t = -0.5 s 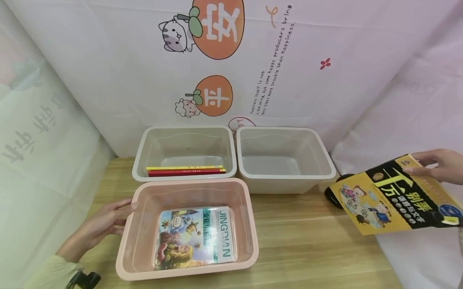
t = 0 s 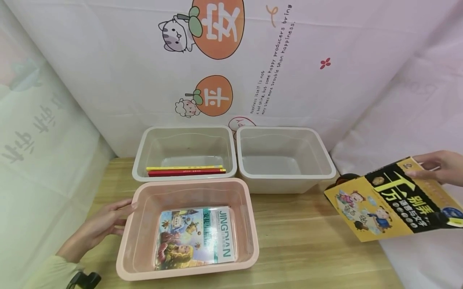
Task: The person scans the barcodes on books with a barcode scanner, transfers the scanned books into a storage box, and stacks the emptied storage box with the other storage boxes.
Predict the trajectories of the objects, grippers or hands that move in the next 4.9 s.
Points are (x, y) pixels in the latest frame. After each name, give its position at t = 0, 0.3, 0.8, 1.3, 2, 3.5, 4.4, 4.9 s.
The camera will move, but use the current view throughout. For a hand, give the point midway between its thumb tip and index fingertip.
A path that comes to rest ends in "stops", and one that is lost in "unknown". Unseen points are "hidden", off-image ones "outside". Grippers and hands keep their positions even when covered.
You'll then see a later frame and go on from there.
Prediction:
yellow and black book: hidden hidden (362, 169) (316, 141) (253, 132) (181, 160) (184, 164) (184, 164)

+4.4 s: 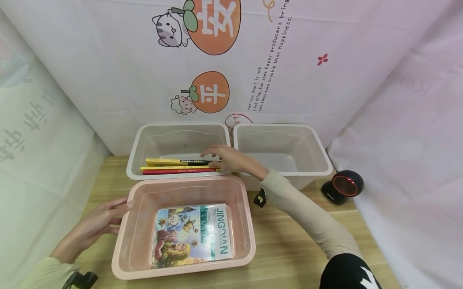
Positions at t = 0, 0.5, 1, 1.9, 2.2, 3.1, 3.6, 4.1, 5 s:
teal and white illustrated book: (192, 234) (192, 234) (192, 234) (192, 234) (192, 234) (190, 235) (190, 234) (187, 235) (187, 226)
right hand: (209, 162) (206, 172) (205, 184) (213, 215) (210, 217) (214, 223) (216, 217) (213, 214) (211, 208)

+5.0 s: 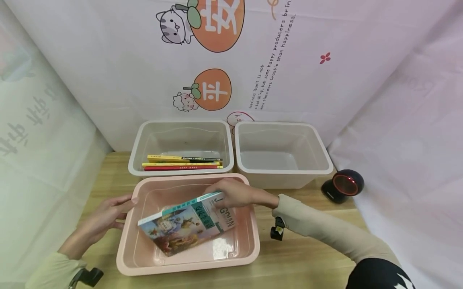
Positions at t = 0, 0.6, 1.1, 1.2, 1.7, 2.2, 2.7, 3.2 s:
teal and white illustrated book: (188, 222) (191, 205) (191, 198) (197, 193) (240, 179) (270, 153) (315, 148) (357, 156)
right hand: (212, 205) (215, 189) (215, 189) (220, 182) (256, 153) (301, 129) (352, 127) (394, 132)

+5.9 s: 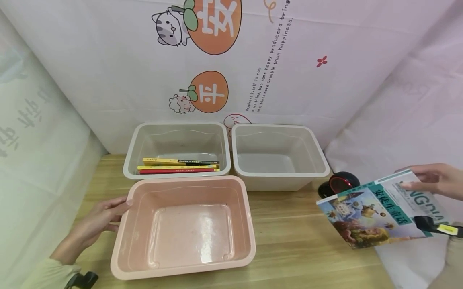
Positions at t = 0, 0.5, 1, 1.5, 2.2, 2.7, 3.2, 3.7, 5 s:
teal and white illustrated book: (380, 210) (353, 176) (318, 139) (272, 128) (221, 123) (190, 138) (176, 147) (177, 152) (183, 158)
left hand: (136, 199) (136, 199) (136, 199) (136, 200) (136, 199) (137, 200) (136, 199) (136, 199) (129, 189)
right hand: (400, 180) (396, 157) (360, 129) (310, 114) (248, 109) (214, 124) (199, 137) (201, 149) (222, 156)

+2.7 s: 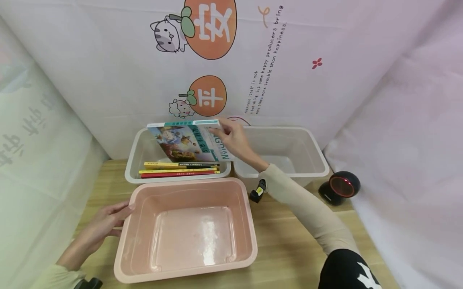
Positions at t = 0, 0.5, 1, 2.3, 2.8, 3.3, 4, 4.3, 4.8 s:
teal and white illustrated book: (190, 141) (174, 152) (177, 156) (186, 160) stops
left hand: (139, 203) (138, 202) (137, 203) (130, 192) (130, 177) (143, 195) (140, 200) stops
right hand: (212, 127) (198, 139) (201, 152) (222, 159) (240, 152) (248, 174) (248, 194) (248, 196) (252, 197)

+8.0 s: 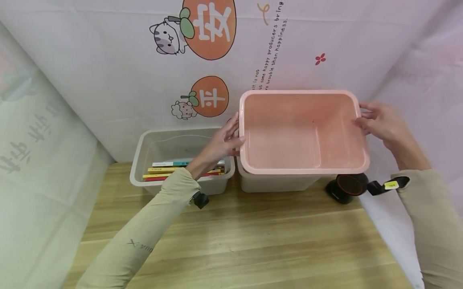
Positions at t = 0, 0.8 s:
pink plastic storage box: (302, 132) (287, 142)
left hand: (247, 124) (245, 137)
right hand: (358, 111) (331, 124)

